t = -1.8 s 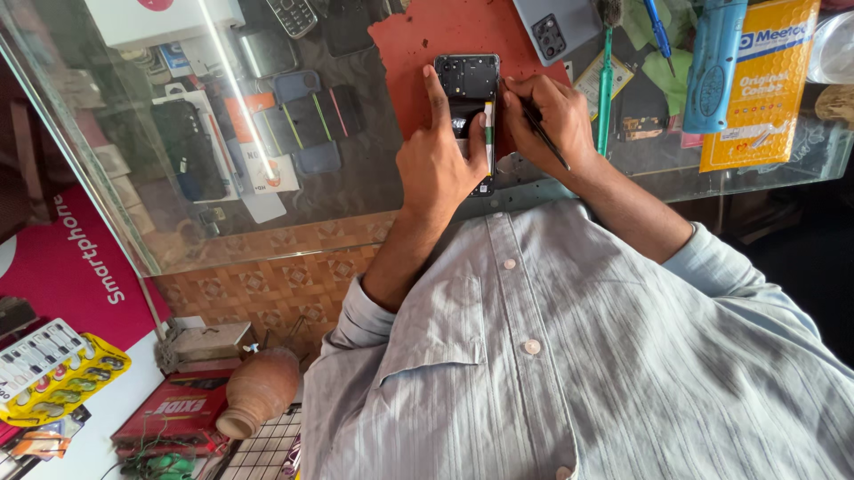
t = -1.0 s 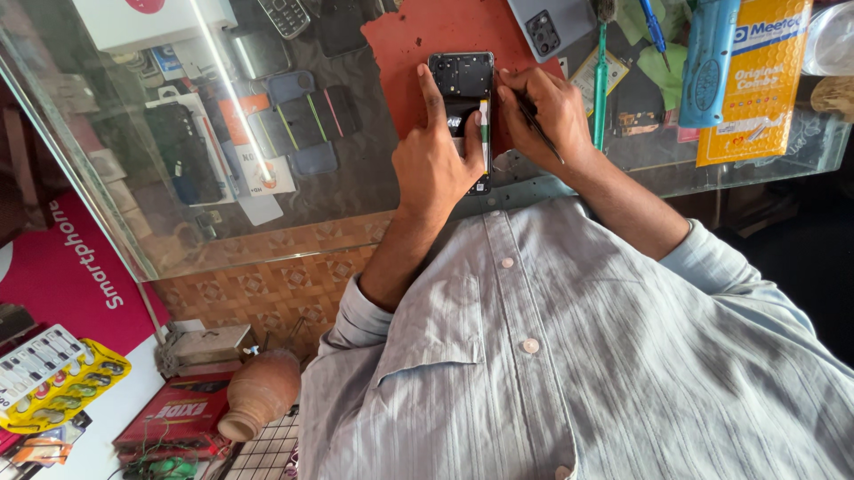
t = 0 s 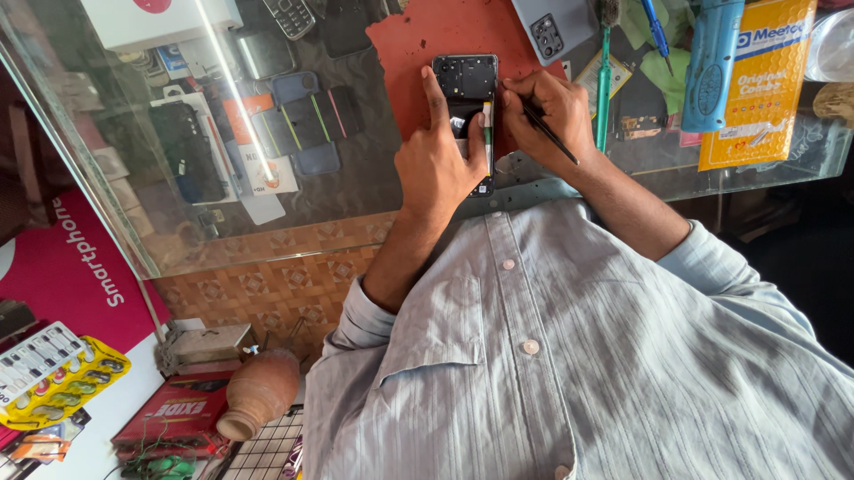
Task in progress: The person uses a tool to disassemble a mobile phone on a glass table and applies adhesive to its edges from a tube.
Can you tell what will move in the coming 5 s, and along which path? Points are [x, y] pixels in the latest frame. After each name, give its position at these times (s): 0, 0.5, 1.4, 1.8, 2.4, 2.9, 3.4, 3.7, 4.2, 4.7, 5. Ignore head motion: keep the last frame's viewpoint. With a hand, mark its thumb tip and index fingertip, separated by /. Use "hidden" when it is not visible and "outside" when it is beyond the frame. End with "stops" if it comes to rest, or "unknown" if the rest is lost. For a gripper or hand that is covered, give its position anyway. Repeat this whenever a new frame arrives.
right hand: [507, 93]/[517, 89] [505, 92]/[514, 88] [505, 95]/[512, 87] [505, 98]/[514, 94] [503, 92]/[512, 88] [500, 89]/[512, 85] [500, 80]/[512, 76] [502, 78]/[510, 70] [504, 75]/[515, 71] [504, 80]/[515, 80] [503, 79]/[516, 79]

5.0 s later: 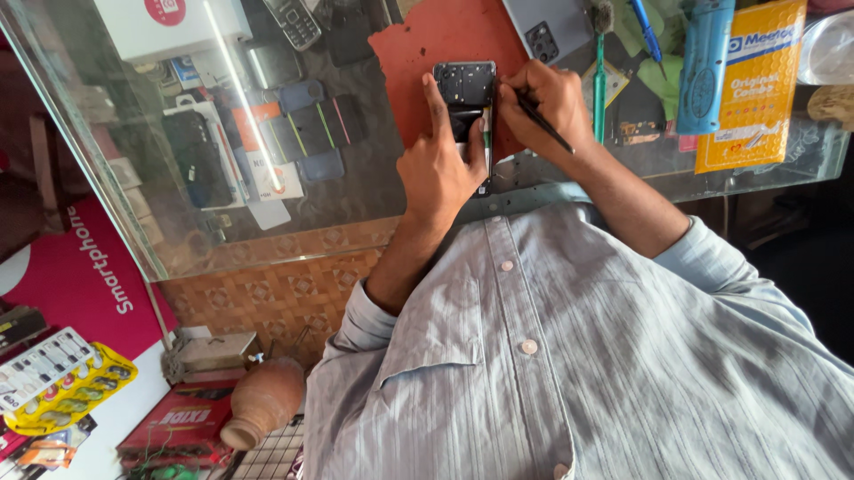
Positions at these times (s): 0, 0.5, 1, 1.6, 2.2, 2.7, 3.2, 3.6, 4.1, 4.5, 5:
opened smartphone with exposed battery: [464, 128] [463, 125] [467, 127] [485, 143] [515, 182] [498, 181] [490, 173] [486, 171] [491, 171] [500, 181] [496, 171]
black tweezers: [538, 117] [540, 109] [547, 131] [569, 162] [605, 182] [594, 221] [578, 226] [551, 235] [555, 237] [589, 221] [555, 242]
left hand: [482, 122]/[421, 76] [482, 119]/[422, 74] [486, 120]/[426, 72] [470, 142]/[439, 90] [475, 190]/[464, 157] [441, 155]/[428, 137] [442, 148]/[428, 129] [446, 147]/[428, 122] [442, 141]/[429, 120] [450, 155]/[441, 137] [451, 144]/[446, 135]
right hand: [502, 87]/[515, 87] [504, 87]/[516, 89] [507, 122]/[513, 124] [513, 157]/[513, 146] [547, 187]/[532, 168] [525, 197]/[535, 175] [517, 192]/[522, 158] [510, 195]/[515, 169] [512, 190]/[529, 184] [521, 197]/[529, 184] [512, 196]/[509, 171]

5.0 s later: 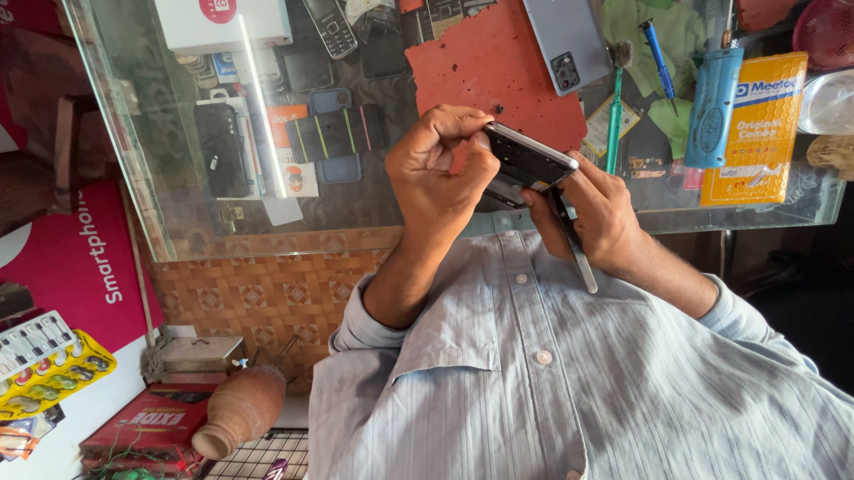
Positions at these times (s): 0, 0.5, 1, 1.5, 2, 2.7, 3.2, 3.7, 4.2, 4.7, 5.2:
opened smartphone with exposed battery: [523, 164] [528, 166] [534, 167] [522, 165] [519, 174] [523, 170] [523, 179] [529, 198] [469, 147] [456, 113] [451, 106]
black tweezers: [571, 236] [576, 232] [598, 225] [565, 239] [578, 235] [565, 239] [578, 242] [612, 236] [571, 175] [553, 163] [565, 153]
left hand: [485, 135]/[482, 124] [496, 143]/[488, 127] [498, 139]/[489, 115] [483, 128]/[470, 129] [484, 133]/[467, 129] [492, 132]/[477, 131] [501, 139]/[476, 137] [479, 169]/[480, 117] [441, 129]/[451, 119] [456, 101]/[459, 85] [511, 147]/[494, 88]
right hand: [532, 192]/[535, 165] [527, 194]/[533, 172] [534, 194]/[535, 165] [535, 195]/[536, 178] [530, 197]/[535, 175] [535, 197]/[536, 164] [535, 202]/[536, 168] [548, 218]/[535, 196] [545, 153]/[539, 141] [531, 143]/[530, 130] [542, 135]/[546, 124]

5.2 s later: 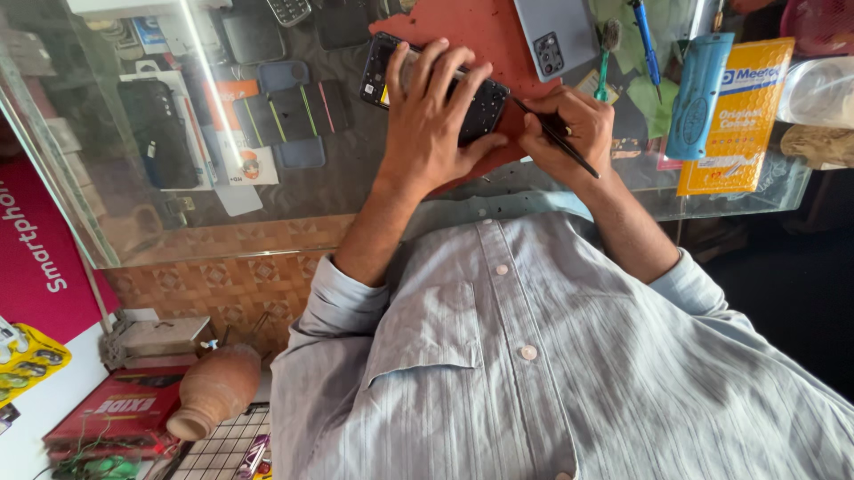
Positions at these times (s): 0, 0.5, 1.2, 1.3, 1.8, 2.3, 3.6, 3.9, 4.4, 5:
opened smartphone with exposed battery: [434, 89] [433, 96] [433, 94] [433, 95] [433, 91] [435, 90] [435, 98] [445, 96] [462, 116] [465, 114]
black tweezers: [555, 137] [558, 160] [550, 156] [549, 156] [547, 153] [548, 153] [566, 137] [559, 137] [532, 157] [529, 157]
left hand: [499, 134]/[482, 70] [483, 153]/[488, 133] [481, 155]/[492, 129] [485, 155]/[492, 130] [486, 149]/[489, 127] [491, 150]/[492, 126] [385, 37]/[330, 24] [452, 81]/[414, 23] [494, 125]/[460, 67] [486, 118]/[466, 71]
right hand: [531, 117]/[536, 106] [525, 142]/[526, 132] [516, 135]/[521, 129] [515, 134]/[520, 130] [517, 131]/[523, 128] [519, 133]/[527, 131] [538, 115]/[541, 115] [533, 112]/[537, 109] [505, 130]/[512, 124] [500, 124]/[507, 122]

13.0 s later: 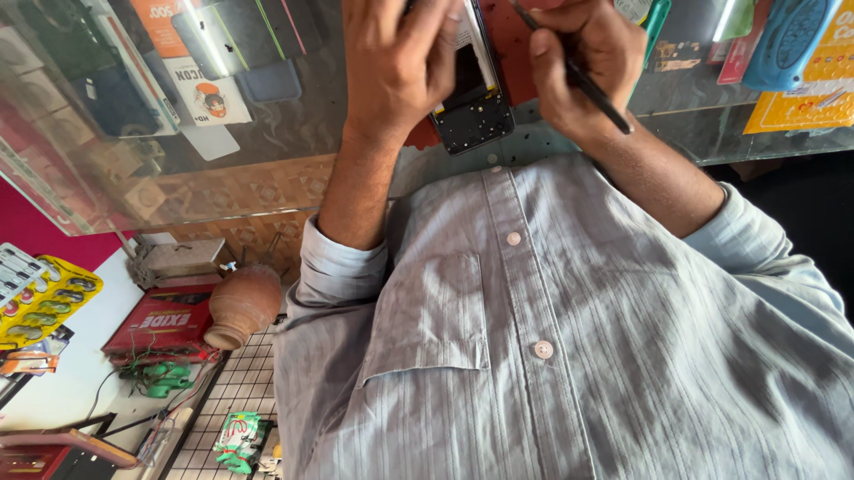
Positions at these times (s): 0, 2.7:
black tweezers: [576, 73] [535, 103]
left hand: [480, 13]/outside outside
right hand: [545, 22]/[545, 18] [503, 77]/[513, 67]

